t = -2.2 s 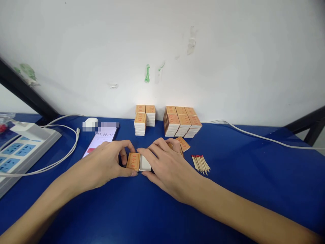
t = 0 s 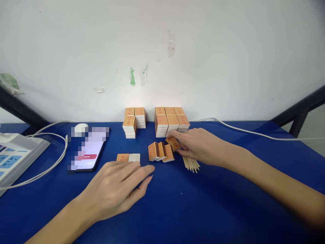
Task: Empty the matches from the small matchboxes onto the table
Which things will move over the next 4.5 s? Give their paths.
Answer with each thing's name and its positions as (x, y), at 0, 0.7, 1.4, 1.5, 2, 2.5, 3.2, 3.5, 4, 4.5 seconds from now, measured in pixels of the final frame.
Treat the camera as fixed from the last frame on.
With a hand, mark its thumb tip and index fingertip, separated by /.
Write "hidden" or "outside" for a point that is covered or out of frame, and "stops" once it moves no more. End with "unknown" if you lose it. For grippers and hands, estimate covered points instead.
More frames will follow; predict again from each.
orange matchbox sleeve: (173, 143) (177, 177) (175, 190) (174, 190) (166, 198) (159, 185) (149, 192) (143, 183) (151, 189) (155, 196)
white matchbox tray: hidden hidden (162, 175) (162, 175) (181, 192) (180, 173) (180, 202) (172, 186) (206, 165) (209, 158)
bunch of red-tipped matches: hidden hidden hidden hidden (180, 191) (180, 171) (180, 199) (173, 185) (206, 164) (207, 159)
left hand: (146, 176)/(154, 171) (163, 180)/(166, 156) (180, 191)/(176, 179) (181, 192)/(176, 180) (173, 206)/(183, 198) (168, 187)/(175, 170) (184, 199)/(166, 208) (171, 176)/(161, 194) (187, 186)/(172, 204) (190, 198)/(170, 212)
right hand: (179, 148)/(173, 143) (187, 187)/(176, 164) (186, 193)/(172, 175) (189, 198)/(175, 178) (180, 212)/(169, 182) (187, 179)/(179, 160) (188, 205)/(169, 175) (171, 215)/(175, 169) (206, 175)/(200, 152) (212, 166)/(203, 149)

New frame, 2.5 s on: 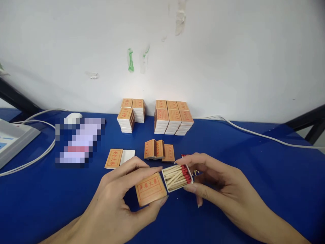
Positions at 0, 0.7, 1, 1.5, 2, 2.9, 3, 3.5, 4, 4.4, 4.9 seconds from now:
orange matchbox sleeve: (151, 189) (138, 198) (132, 187) (140, 197) (145, 203) (146, 209) (144, 207) (146, 209) (143, 192) (107, 153) (109, 144)
white matchbox tray: (177, 177) (174, 213) (166, 193) (209, 170) (211, 161) (199, 162) (200, 162) (203, 161) (202, 154) (148, 171) (141, 181)
bunch of red-tipped matches: (177, 177) (174, 213) (166, 194) (210, 170) (209, 161) (199, 164) stops
left hand: (162, 191)/(172, 174) (179, 212)/(157, 217) (166, 183)/(153, 200) (184, 199)/(164, 213) (186, 212)/(161, 222) (192, 236)/(163, 229) (193, 231)/(162, 225) (192, 237)/(164, 225) (151, 181)/(157, 178) (110, 141)/(126, 135) (112, 141)/(122, 127)
right hand: (185, 185)/(177, 162) (183, 219)/(163, 179) (162, 227)/(172, 174) (207, 182)/(203, 154) (214, 170)/(205, 149) (200, 168)/(191, 154) (200, 169)/(192, 154) (203, 169)/(192, 154) (200, 165)/(191, 137) (139, 188)/(136, 160) (132, 193)/(142, 175)

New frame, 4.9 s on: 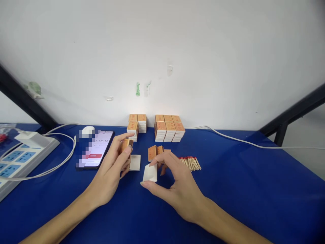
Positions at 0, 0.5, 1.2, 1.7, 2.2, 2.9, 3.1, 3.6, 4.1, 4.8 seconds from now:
orange matchbox sleeve: (127, 147) (128, 148) (127, 153) (129, 150) (132, 150) (121, 153) (122, 157) (123, 160) stops
white matchbox tray: (150, 174) (152, 167) (153, 167) (153, 167) (158, 160) (142, 161) (138, 161) (135, 161) stops
left hand: (130, 145)/(134, 136) (143, 154)/(135, 139) (128, 143)/(139, 149) (137, 146)/(139, 141) (141, 156)/(138, 138) (130, 158)/(132, 137) (130, 165)/(132, 141) (130, 169)/(132, 138) (126, 170)/(131, 141) (125, 171)/(131, 141)
right hand: (144, 183)/(151, 169) (148, 175)/(157, 174) (151, 174)/(153, 165) (150, 175)/(152, 167) (156, 166)/(155, 154) (138, 168)/(138, 153) (134, 169)/(133, 155) (130, 170)/(132, 153) (132, 171)/(133, 154) (130, 172)/(131, 155)

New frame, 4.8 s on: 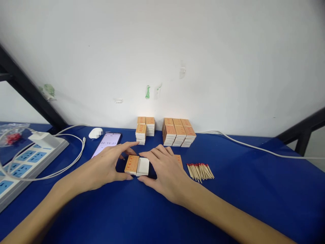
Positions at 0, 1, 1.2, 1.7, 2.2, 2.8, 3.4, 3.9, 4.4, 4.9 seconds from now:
orange matchbox sleeve: (178, 161) (182, 160) (186, 158) (178, 188) (171, 189) (171, 191) (162, 207) (164, 209) (169, 208) (166, 206)
white matchbox tray: hidden hidden hidden hidden (167, 175) (169, 176) (170, 193) (170, 195) (176, 191) (182, 177)
bunch of red-tipped matches: hidden hidden hidden hidden hidden hidden (172, 197) (174, 194) (176, 191) (183, 178)
left hand: (134, 175)/(139, 144) (144, 185)/(150, 205) (141, 187)/(146, 204) (188, 179)/(185, 185) (181, 180)/(183, 178) (178, 181)/(185, 186) (172, 188)/(161, 218) (170, 172)/(161, 226) (171, 174)/(183, 215) (169, 173)/(181, 208)
right hand: (138, 177)/(139, 158) (181, 164)/(178, 150) (184, 162)/(183, 147) (181, 194)/(173, 177) (182, 198)/(173, 172) (182, 215)/(175, 173) (174, 201)/(167, 189) (172, 194)/(172, 202) (176, 180)/(173, 185) (185, 163)/(181, 168)

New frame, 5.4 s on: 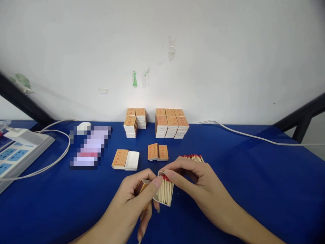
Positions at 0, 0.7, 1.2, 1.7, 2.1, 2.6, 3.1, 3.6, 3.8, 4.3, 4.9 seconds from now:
orange matchbox sleeve: (143, 188) (143, 193) (143, 194) (144, 196) (147, 199) (148, 195) (148, 197) (148, 199) stops
white matchbox tray: (164, 189) (162, 179) (161, 179) (162, 180) (191, 168) (219, 159) (210, 159) (204, 161) (204, 161) (206, 160) (216, 157)
bunch of red-tipped matches: (165, 190) (164, 179) (162, 180) (161, 180) (192, 169) (220, 158) (205, 160) (198, 161) stops
left hand: (164, 175)/(158, 201) (157, 168)/(161, 188) (157, 168)/(165, 178) (158, 169)/(159, 195) (156, 171)/(163, 198) (158, 171)/(164, 195) (159, 172)/(164, 197) (162, 173)/(166, 201) (163, 173)/(166, 199) (164, 174)/(165, 201) (163, 175)/(166, 202)
right hand: (164, 172)/(159, 174) (160, 201)/(158, 163) (159, 207)/(159, 167) (162, 205)/(160, 165) (192, 184)/(184, 154) (221, 166)/(212, 148) (209, 166)/(202, 150) (204, 166)/(199, 153) (205, 166)/(198, 153) (206, 166)/(200, 152) (219, 162)/(208, 149)

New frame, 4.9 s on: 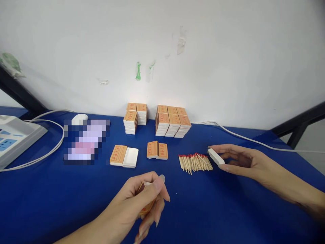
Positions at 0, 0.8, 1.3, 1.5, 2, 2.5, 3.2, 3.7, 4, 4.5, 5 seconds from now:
orange matchbox sleeve: (147, 201) (112, 142) (113, 149) (114, 151) (116, 153) (116, 153) (116, 153) (117, 148) stops
white matchbox tray: (216, 158) (155, 157) (125, 152) (127, 155) (127, 155) (128, 154) (127, 155) (129, 151) stops
orange matchbox: (162, 151) (162, 151) (162, 151) (162, 151) (162, 151) (162, 151) (162, 151) (162, 151) (162, 151) (162, 151) (172, 150)
left hand: (165, 174)/(165, 202) (127, 137)/(119, 130) (122, 146)/(115, 140) (124, 147)/(117, 142) (117, 147)/(114, 142) unknown
right hand: (219, 163)/(208, 149) (156, 169)/(152, 146) (133, 161)/(134, 160) (130, 163)/(133, 162) (130, 164)/(128, 155) (131, 163)/(127, 148) (130, 165)/(125, 145) (131, 160)/(125, 145) (135, 164)/(130, 138) (164, 160)/(160, 143) (174, 157)/(171, 139)

